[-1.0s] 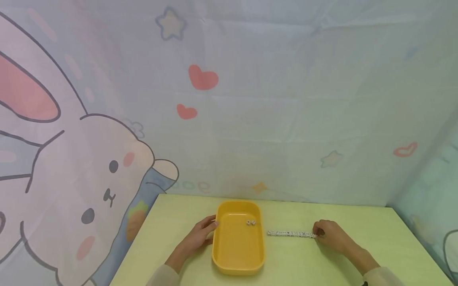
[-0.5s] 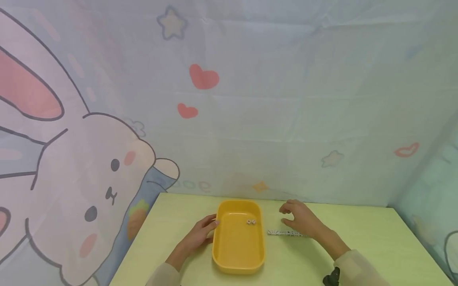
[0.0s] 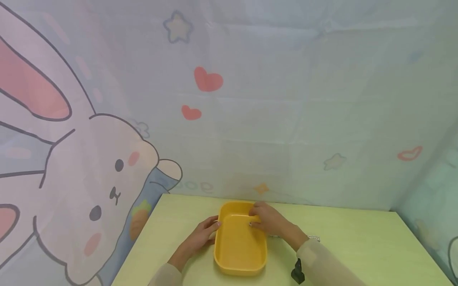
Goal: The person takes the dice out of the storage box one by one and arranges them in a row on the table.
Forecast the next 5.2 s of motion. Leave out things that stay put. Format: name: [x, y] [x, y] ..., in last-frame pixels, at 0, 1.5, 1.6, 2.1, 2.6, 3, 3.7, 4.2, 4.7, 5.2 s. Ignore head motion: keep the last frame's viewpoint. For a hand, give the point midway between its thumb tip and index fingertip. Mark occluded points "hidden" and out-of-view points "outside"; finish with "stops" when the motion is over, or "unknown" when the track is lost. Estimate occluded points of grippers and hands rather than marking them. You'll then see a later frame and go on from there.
small white die: hidden hidden hidden hidden hidden hidden [310, 226] [321, 238] [322, 241] [323, 243]
right hand: [248, 216] [247, 218] [247, 217] [246, 218] [245, 220] [242, 219] [300, 221] [313, 233] [312, 236] [268, 221]

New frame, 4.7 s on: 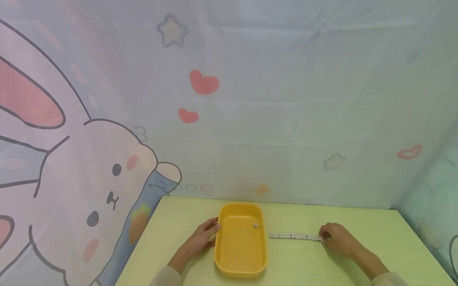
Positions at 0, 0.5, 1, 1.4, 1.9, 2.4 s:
small white die: [256, 226] [256, 226] hidden hidden hidden [293, 219]
right hand: [313, 234] [269, 220] [250, 221] [251, 221] [249, 222] [280, 216]

